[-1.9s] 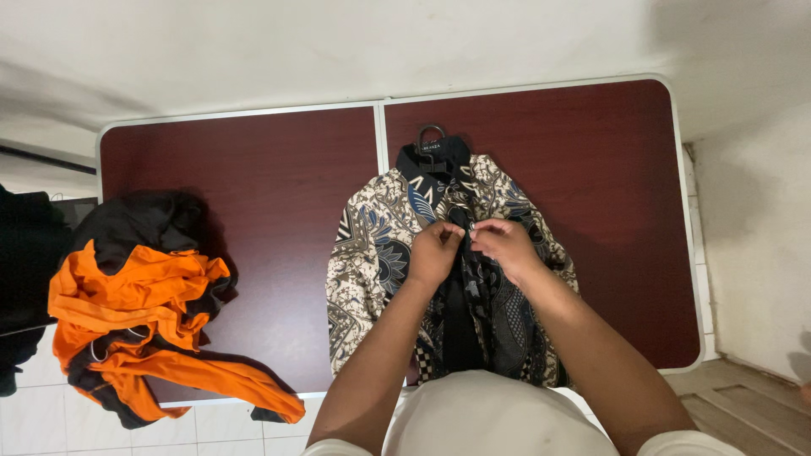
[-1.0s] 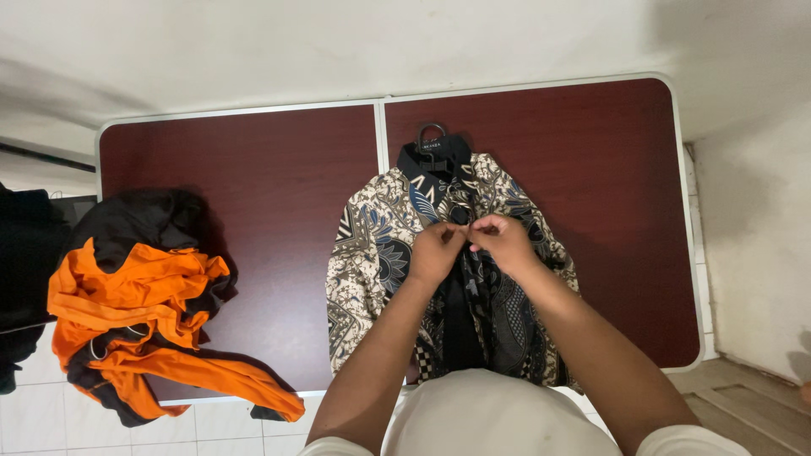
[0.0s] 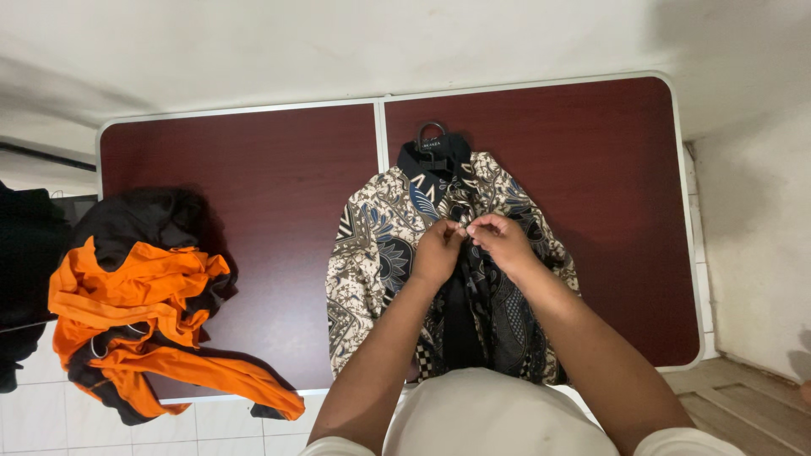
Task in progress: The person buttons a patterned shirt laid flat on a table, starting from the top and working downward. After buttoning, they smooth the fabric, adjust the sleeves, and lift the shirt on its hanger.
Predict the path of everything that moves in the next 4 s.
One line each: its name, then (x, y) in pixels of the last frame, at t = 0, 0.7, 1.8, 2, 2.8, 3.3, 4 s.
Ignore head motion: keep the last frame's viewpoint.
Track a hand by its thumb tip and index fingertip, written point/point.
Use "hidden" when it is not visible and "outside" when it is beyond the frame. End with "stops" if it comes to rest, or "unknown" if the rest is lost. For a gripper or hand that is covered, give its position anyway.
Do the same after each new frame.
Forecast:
left hand: (462, 232)/(458, 231) (450, 275)/(448, 266) (451, 278)/(445, 277) (455, 278)/(449, 279) (457, 278)/(451, 278) (456, 279)/(455, 283) (456, 278)/(459, 279)
right hand: (470, 229)/(469, 227) (458, 274)/(463, 261) (463, 280)/(471, 278) (462, 278)/(470, 277) stops

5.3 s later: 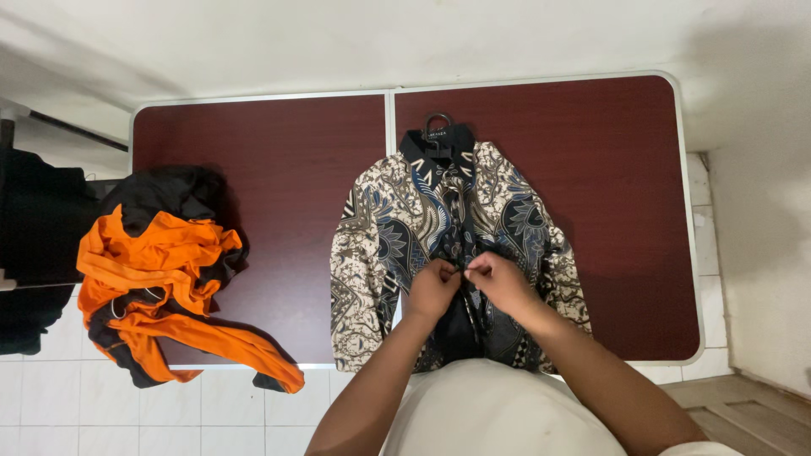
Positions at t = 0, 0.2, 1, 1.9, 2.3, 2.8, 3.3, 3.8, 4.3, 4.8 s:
left hand: (459, 275)/(452, 271) (456, 287)/(448, 280) (452, 312)/(445, 309) (461, 313)/(455, 311) (465, 314)/(456, 315) (462, 313)/(462, 314) (465, 314)/(465, 317) stops
right hand: (468, 274)/(471, 270) (463, 294)/(469, 285) (475, 311)/(482, 304) (477, 318)/(487, 320) (478, 318)/(484, 319) (472, 314)/(475, 314) (475, 313)/(475, 315) (474, 314)/(474, 313) (481, 311)/(476, 310) (475, 314)/(475, 312)

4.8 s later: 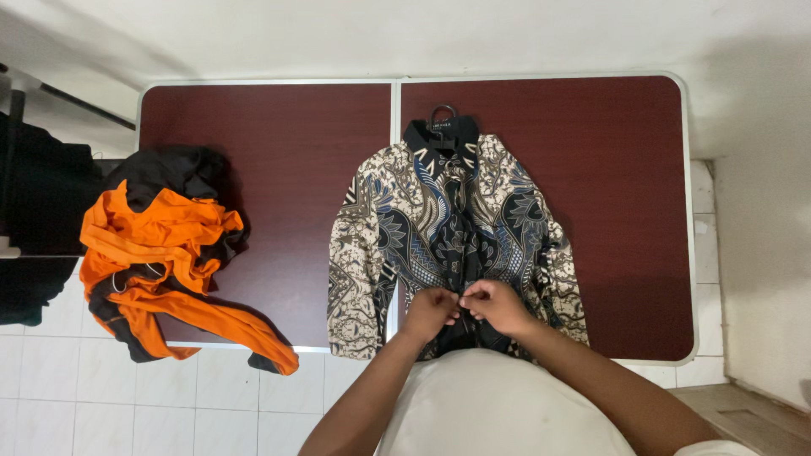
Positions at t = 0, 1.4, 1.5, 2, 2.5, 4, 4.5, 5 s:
left hand: (455, 297)/(459, 302) (458, 301)/(450, 301) (460, 305)/(450, 307) (445, 324)/(438, 314) (434, 320)/(424, 309) (445, 326)/(433, 324) (449, 332)/(441, 331) (459, 332)/(452, 333)
right hand: (463, 301)/(464, 300) (465, 298)/(466, 298) (465, 297)/(465, 297) (459, 327)/(471, 315) (460, 335)/(474, 316) (460, 324)/(466, 317) (486, 317)/(491, 316) (482, 335)/(492, 333)

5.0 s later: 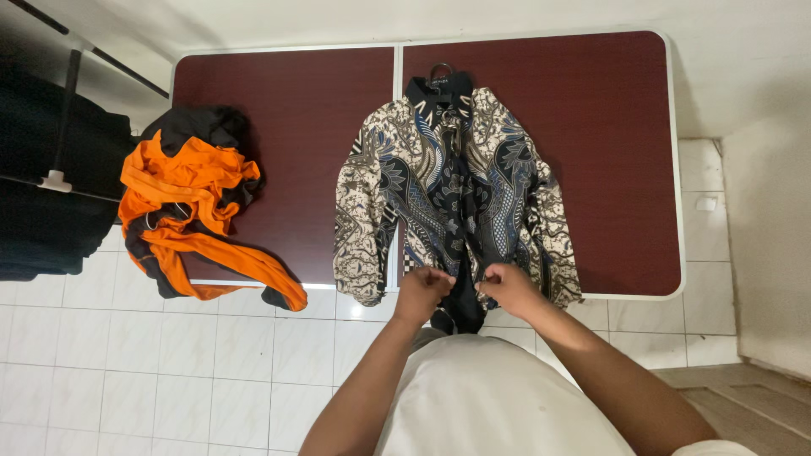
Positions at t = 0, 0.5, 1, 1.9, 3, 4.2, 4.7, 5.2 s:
left hand: (454, 280)/(447, 282) (462, 280)/(459, 281) (461, 281)/(463, 281) (464, 276)/(463, 279) (460, 279)/(459, 278) (466, 310)/(455, 291) (456, 311)/(444, 304) (448, 317)/(444, 313)
right hand: (478, 287)/(488, 287) (473, 278)/(484, 274) (473, 281)/(473, 274) (463, 277)/(471, 277) (463, 291)/(470, 284) (480, 284)/(482, 285) (481, 292)/(489, 291) (483, 304)/(481, 294)

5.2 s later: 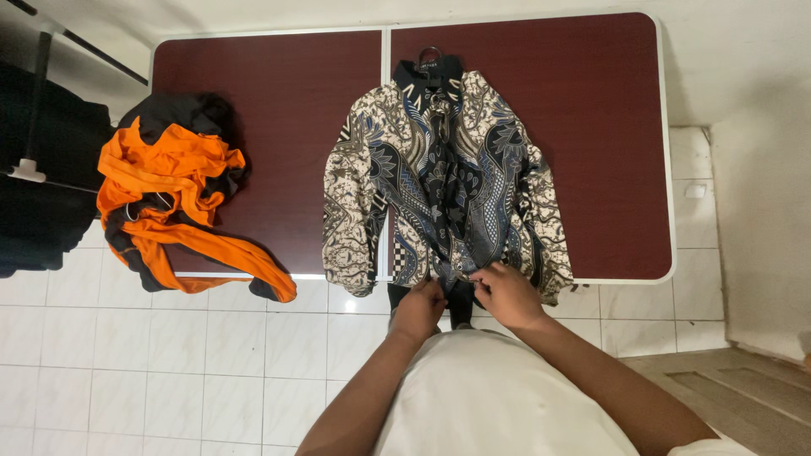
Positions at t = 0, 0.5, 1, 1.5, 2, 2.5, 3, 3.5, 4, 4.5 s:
left hand: (443, 303)/(439, 299) (441, 301)/(437, 298) (451, 305)/(445, 299) (462, 300)/(461, 298) (463, 296)/(461, 286) (458, 285)/(461, 286) stops

